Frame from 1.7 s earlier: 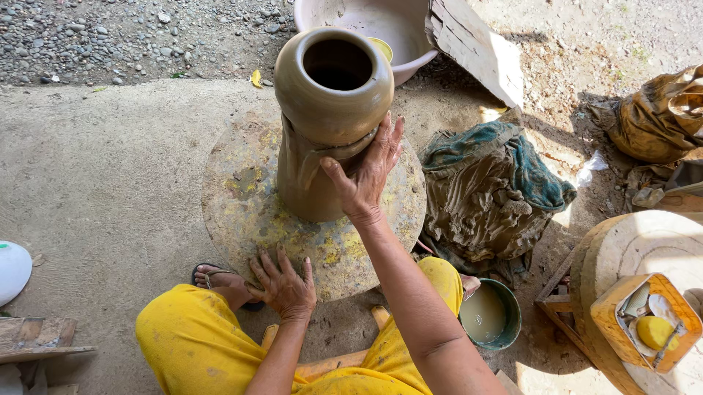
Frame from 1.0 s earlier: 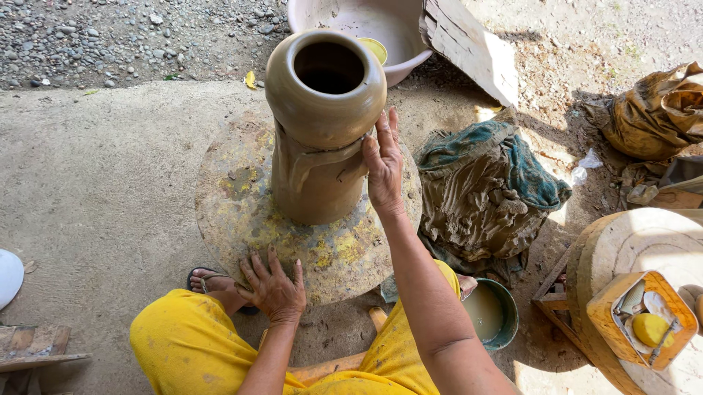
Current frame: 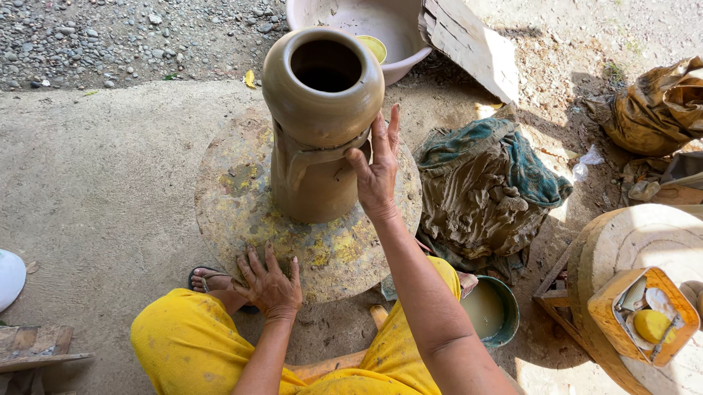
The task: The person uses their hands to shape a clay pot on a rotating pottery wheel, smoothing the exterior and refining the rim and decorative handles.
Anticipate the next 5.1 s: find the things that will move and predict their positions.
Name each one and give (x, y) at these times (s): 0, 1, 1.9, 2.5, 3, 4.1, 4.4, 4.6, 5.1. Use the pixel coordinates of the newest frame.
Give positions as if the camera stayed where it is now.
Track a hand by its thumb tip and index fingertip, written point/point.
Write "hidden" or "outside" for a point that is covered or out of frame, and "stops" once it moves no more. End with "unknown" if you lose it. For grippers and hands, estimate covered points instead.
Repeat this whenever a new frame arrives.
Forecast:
left hand: (294, 258)/(266, 243) (292, 258)/(265, 242) (260, 249)/(229, 236) (288, 262)/(253, 245) (269, 260)/(236, 252) (275, 266)/(241, 254) (265, 259)/(227, 250) (280, 265)/(245, 255) (259, 253)/(222, 243)
right hand: (349, 151)/(376, 108) (305, 155)/(376, 116) (337, 150)/(378, 111) (350, 148)/(378, 110) (352, 145)/(379, 111) (328, 161)/(379, 125) (335, 164)/(394, 121) (320, 156)/(378, 117) (345, 148)/(380, 111)

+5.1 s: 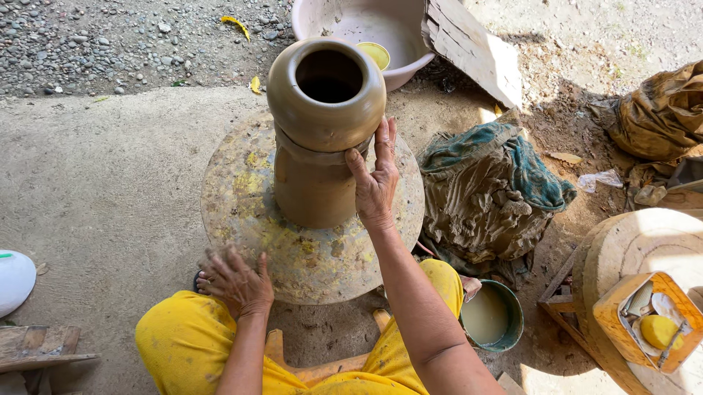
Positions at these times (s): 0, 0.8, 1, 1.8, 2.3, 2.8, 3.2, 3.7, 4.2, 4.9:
left hand: (263, 255)/(227, 245) (264, 257)/(230, 251) (277, 265)/(245, 256) (246, 253)/(211, 247) (288, 268)/(253, 253) (260, 251)/(229, 244) (267, 254)/(236, 244) (267, 249)/(233, 236) (262, 244)/(227, 230) (267, 247)/(234, 234)
right hand: (347, 151)/(382, 115) (333, 164)/(394, 122) (299, 163)/(378, 129) (327, 168)/(412, 127) (334, 179)/(411, 119) (332, 159)/(371, 117) (325, 158)/(370, 118) (349, 148)/(375, 114) (364, 134)/(375, 103) (312, 156)/(376, 126)

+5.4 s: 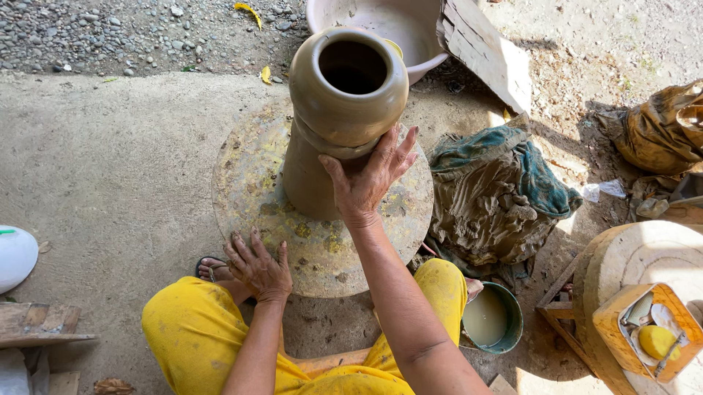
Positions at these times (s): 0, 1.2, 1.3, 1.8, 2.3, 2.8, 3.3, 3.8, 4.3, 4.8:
left hand: (283, 243)/(251, 230) (270, 244)/(239, 232) stops
right hand: (320, 156)/(392, 123) (342, 161)/(385, 128) (345, 160)/(387, 129) (350, 161)/(393, 117) (373, 151)/(402, 112) (341, 157)/(389, 122) (377, 147)/(399, 124) (383, 145)/(401, 142) (378, 164)/(390, 139) (349, 175)/(380, 130)

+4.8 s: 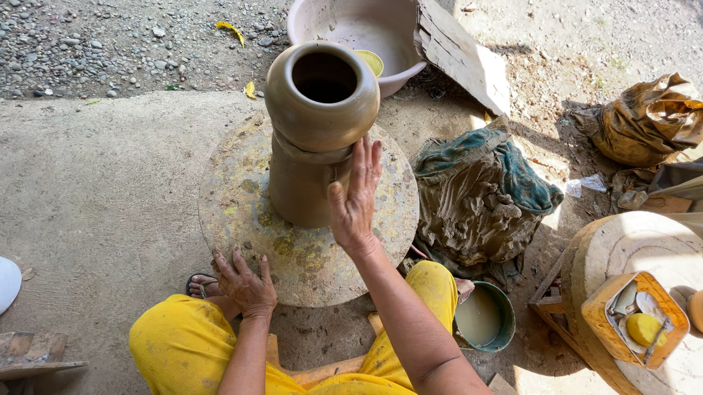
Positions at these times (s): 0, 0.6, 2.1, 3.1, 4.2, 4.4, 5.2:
left hand: (264, 257)/(232, 247) (263, 256)/(233, 246) (338, 311)/(295, 284) (374, 339)/(365, 300) (326, 297)/(313, 299) (359, 316)/(346, 307) (226, 259)/(223, 262)
right hand: (333, 182)/(361, 137) (383, 167)/(367, 152) (347, 164)/(371, 126) (345, 169)/(372, 130) (339, 168)/(370, 128) (340, 165)/(371, 128) (334, 165)/(370, 125)

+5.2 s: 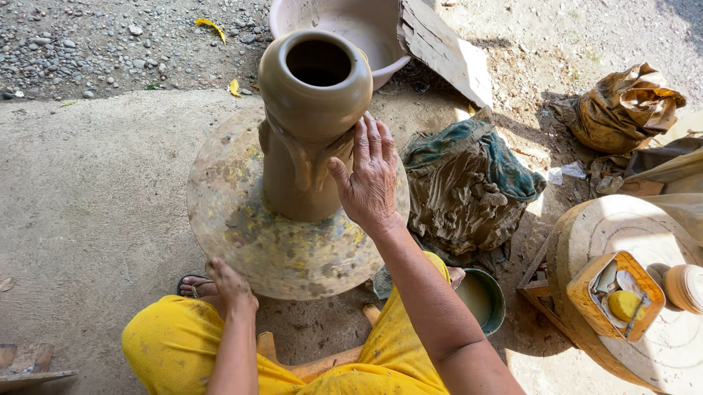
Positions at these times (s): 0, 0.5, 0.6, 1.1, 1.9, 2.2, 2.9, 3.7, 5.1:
left hand: (219, 259)/(214, 262) (259, 277)/(244, 280) (268, 279)/(250, 282) (256, 281)/(243, 284) (249, 267)/(226, 269) (248, 268)/(226, 269) (248, 267)/(227, 270) (267, 277)/(241, 283) (290, 284)/(259, 291)
right hand: (329, 158)/(362, 118) (322, 162)/(359, 120) (322, 163)/(359, 122) (343, 170)/(343, 153) (349, 150)/(361, 104) (358, 112)/(365, 85) (315, 184)/(364, 151) (297, 187)/(346, 159) (333, 175)/(359, 162)

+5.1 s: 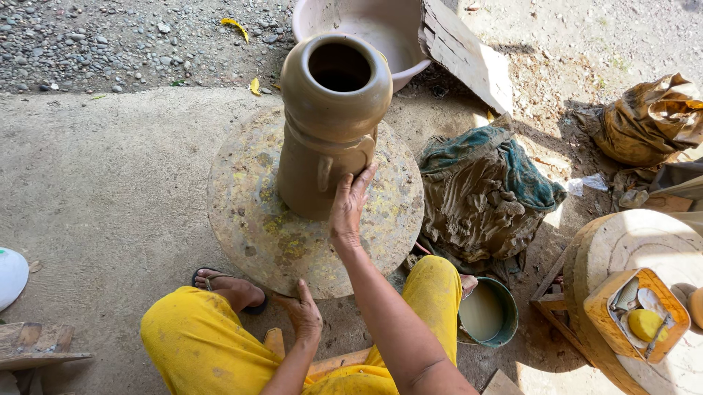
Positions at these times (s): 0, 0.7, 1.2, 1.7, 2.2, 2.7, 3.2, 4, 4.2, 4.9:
left hand: (301, 281)/(270, 286) (252, 269)/(244, 273) (276, 281)/(262, 286) (267, 277)/(246, 282) (279, 280)/(256, 284) (281, 277)/(257, 282) (290, 279)/(259, 285) (274, 275)/(245, 278) stops
right hand: (348, 174)/(374, 162) (360, 143)/(386, 117) (380, 127)/(378, 110) (364, 142)/(386, 115) (362, 146)/(382, 114) (344, 153)/(383, 114) (341, 160)/(383, 119) (379, 144)/(379, 134) (384, 142)/(380, 133) (385, 150)/(390, 157)

